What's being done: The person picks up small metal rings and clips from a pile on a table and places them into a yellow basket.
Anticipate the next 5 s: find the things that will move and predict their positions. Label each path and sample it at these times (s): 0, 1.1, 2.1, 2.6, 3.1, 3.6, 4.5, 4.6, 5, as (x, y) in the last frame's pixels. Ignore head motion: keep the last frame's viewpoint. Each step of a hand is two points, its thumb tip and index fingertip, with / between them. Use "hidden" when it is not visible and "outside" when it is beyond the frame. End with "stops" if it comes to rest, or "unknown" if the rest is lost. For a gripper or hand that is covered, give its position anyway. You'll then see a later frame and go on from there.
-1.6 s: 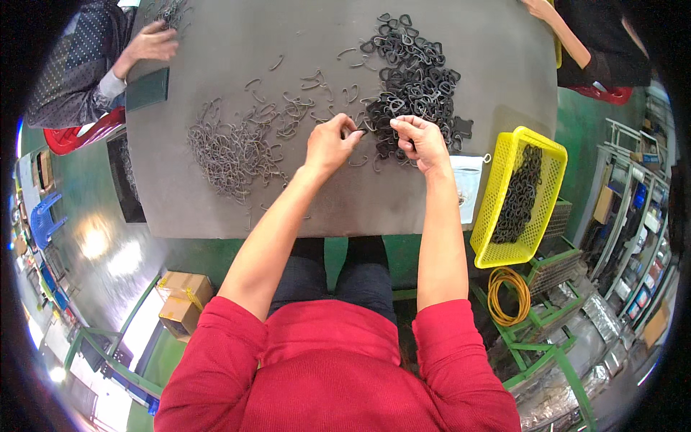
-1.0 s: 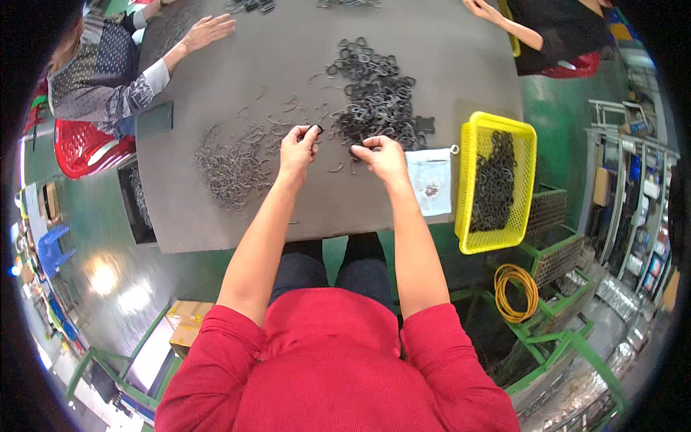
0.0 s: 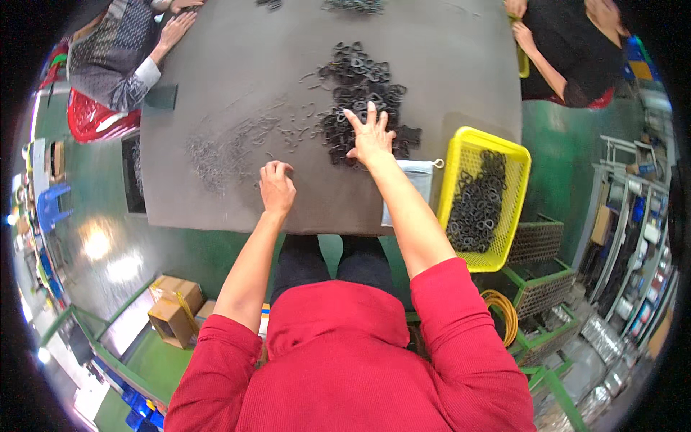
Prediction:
handful of black D-rings: hidden hidden (276, 155) (266, 135) (269, 137) (294, 130) (270, 131) (274, 133) (289, 135)
handful of black D-rings: hidden hidden (322, 139) (314, 132) (349, 159) (354, 168) (349, 146) (346, 143) (330, 131)
left hand: (288, 179)/(292, 169) (309, 152)/(316, 140) (276, 151)/(280, 151) (274, 123)/(279, 120) (283, 135)/(280, 135) (303, 128)/(292, 121) (281, 126)/(277, 135) (286, 131)/(278, 133) (292, 133)/(288, 137)
right hand: (353, 152)/(349, 114) (319, 166)/(328, 146) (315, 141)/(328, 136) (311, 135)/(319, 127) (337, 153)/(344, 152) (343, 151)/(345, 150) (344, 141)/(349, 143) (341, 140)/(345, 140) (327, 133)/(337, 127)

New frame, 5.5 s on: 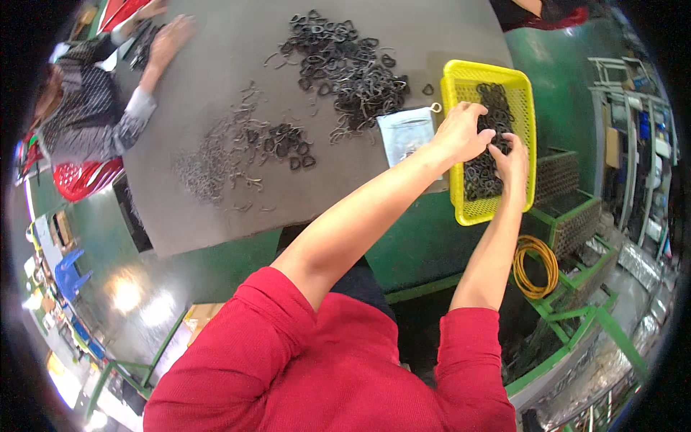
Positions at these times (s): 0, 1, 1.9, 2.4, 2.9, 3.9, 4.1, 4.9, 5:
handful of black D-rings: hidden (247, 141) (252, 149) (259, 153) (250, 151) (238, 150) (253, 149) (256, 163) (250, 160)
handful of black D-rings: hidden (301, 119) (302, 127) (314, 130) (312, 128) (311, 149) (312, 146) (278, 150) (277, 144)
left hand: (482, 129)/(475, 110) (247, 141)/(243, 133) (258, 143)/(255, 144) (264, 148)/(264, 148) (260, 144)/(250, 141) (240, 143)/(239, 144) (253, 148)/(246, 147) (259, 160)/(254, 160) (247, 158)/(250, 161)
right hand: (492, 143)/(504, 136) (297, 124)/(305, 113) (292, 132)/(301, 123) (308, 133)/(317, 131) (310, 127)/(318, 126) (308, 150)/(315, 139) (308, 149)/(314, 144) (276, 150)/(283, 142) (277, 146)/(284, 140)

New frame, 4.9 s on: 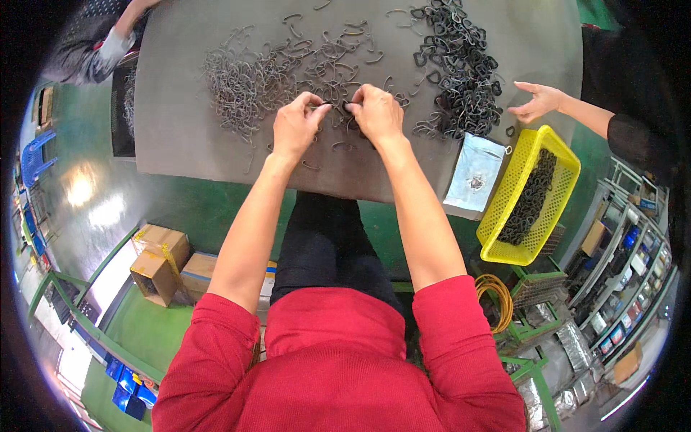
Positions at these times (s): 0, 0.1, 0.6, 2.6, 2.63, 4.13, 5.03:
handful of black D-rings: (351, 107) (355, 100) (370, 129) hidden hidden hidden hidden
handful of black D-rings: hidden hidden hidden (447, 112) (448, 112) (392, 119) (425, 109)
handful of black D-rings: hidden hidden hidden hidden hidden (303, 101) (399, 126)
left hand: (327, 107)/(318, 103) (317, 98)/(317, 103) (315, 89)/(333, 99) (369, 75)/(368, 61) (371, 74)/(370, 60) (316, 101)/(304, 93) (405, 134)/(397, 121)
right hand: (349, 106)/(360, 101) (355, 102)/(364, 99) (367, 132)/(378, 129) (443, 110)/(441, 106) (444, 110)/(443, 107) (385, 118)/(397, 109) (421, 104)/(430, 102)

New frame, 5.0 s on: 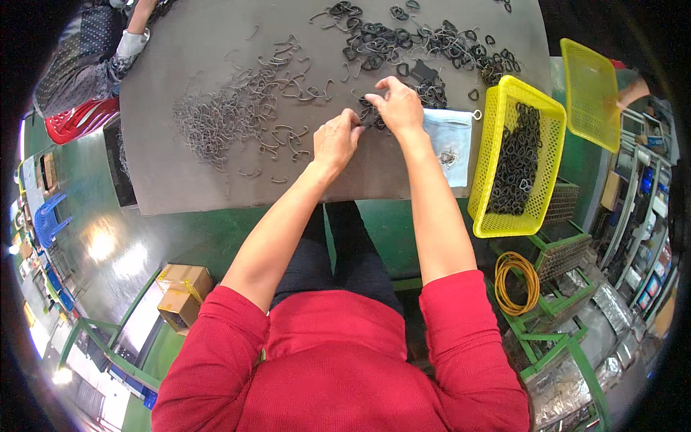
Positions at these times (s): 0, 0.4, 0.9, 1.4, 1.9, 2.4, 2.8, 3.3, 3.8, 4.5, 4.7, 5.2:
flat black plastic piece: (423, 73) (423, 73) (423, 73) (423, 73) (414, 69) (455, 146) (456, 149) (459, 152) stops
handful of black D-rings: (355, 123) (320, 118) (541, 165) hidden hidden hidden hidden hidden hidden hidden hidden hidden
handful of black D-rings: hidden hidden hidden hidden hidden hidden hidden (355, 79) (316, 79) (310, 76) (297, 80) (330, 94)
handful of black D-rings: hidden hidden hidden hidden hidden hidden hidden hidden (380, 76) (374, 86) (388, 86) (401, 93)
left hand: (363, 129)/(353, 118) (326, 110)/(328, 115) (543, 171)/(543, 157) (341, 121)/(339, 97) (309, 122)/(309, 103) (344, 123)/(349, 107) (399, 131)/(403, 118) (359, 82)/(350, 73) (317, 64)/(320, 67) (305, 70)/(306, 78) (298, 59)/(301, 64) (338, 93)/(331, 87)
right hand: (371, 96)/(381, 90) (378, 104)/(383, 105) (542, 184)/(553, 186) (376, 105)/(381, 88) (412, 78)/(420, 60) (459, 152)/(467, 146) (434, 99)/(443, 93) (423, 103)/(434, 101) (372, 77)/(386, 73) (372, 84)/(379, 80) (382, 84)/(394, 77) (391, 78)/(392, 75)

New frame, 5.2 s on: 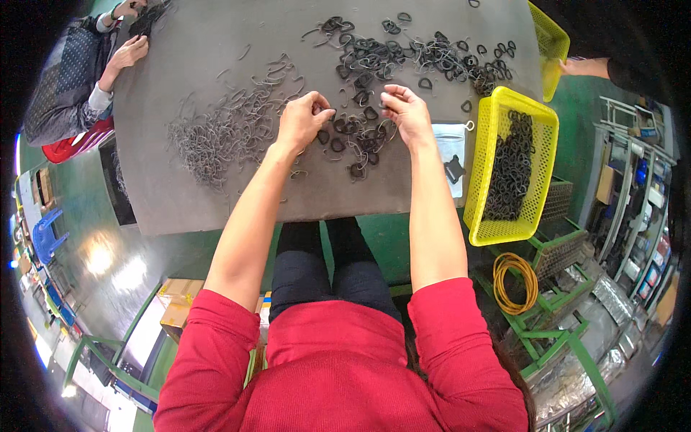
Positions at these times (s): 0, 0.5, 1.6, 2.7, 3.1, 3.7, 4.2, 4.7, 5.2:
handful of black D-rings: (323, 111) (306, 123) (278, 132) (334, 142) (287, 160) (305, 141) (352, 124) (298, 114) (306, 117)
handful of black D-rings: (393, 108) (394, 109) (385, 121) (396, 117) (338, 120) (327, 99) (417, 126) (350, 116) (375, 129)
left hand: (331, 111)/(323, 104) (313, 119)/(301, 117) (279, 104)/(287, 110) (344, 146)/(330, 136) (301, 149)/(300, 146) (320, 127)/(323, 135) (354, 131)/(347, 119) (304, 105)/(293, 95) (308, 115)/(296, 110)
right hand: (383, 93)/(384, 90) (385, 86)/(383, 87) (381, 112)/(380, 114) (397, 99)/(392, 100) (333, 128)/(348, 119) (320, 102)/(332, 92) (408, 110)/(407, 116) (347, 121)/(358, 111) (362, 106)/(361, 109)

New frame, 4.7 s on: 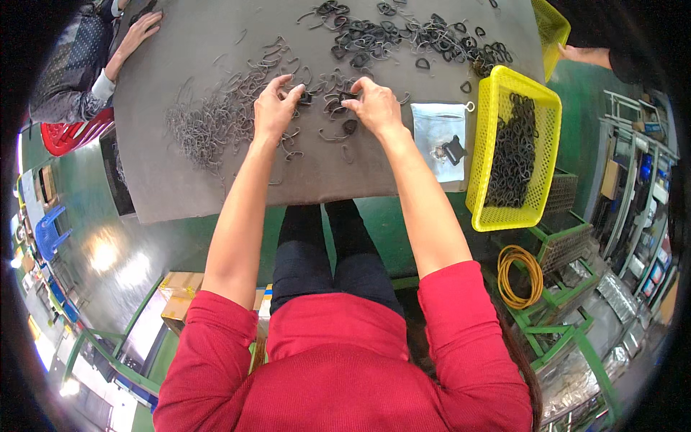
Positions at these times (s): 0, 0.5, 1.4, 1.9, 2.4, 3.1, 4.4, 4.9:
handful of black D-rings: (296, 96) (304, 99) (302, 103) (287, 107) (298, 107) (504, 134) hidden hidden
handful of black D-rings: (349, 98) (372, 108) (375, 83) (378, 93) (384, 106) (507, 148) hidden hidden
small clump of black D-rings: (350, 126) (350, 126) (350, 126) (350, 126) (350, 126) (350, 126) (437, 110) hidden
left hand: (302, 87)/(291, 79) (306, 98)/(294, 94) (307, 106)/(298, 99) (299, 87)/(304, 96) (316, 91)/(319, 96) (511, 137)/(504, 135) (413, 94)/(414, 83) (330, 110)/(335, 81)
right hand: (345, 103)/(357, 93) (359, 85)/(359, 89) (362, 69)/(363, 75) (359, 79)/(365, 77) (376, 84)/(371, 77) (511, 144)/(511, 134) (445, 102)/(439, 99) (484, 115)/(492, 100)

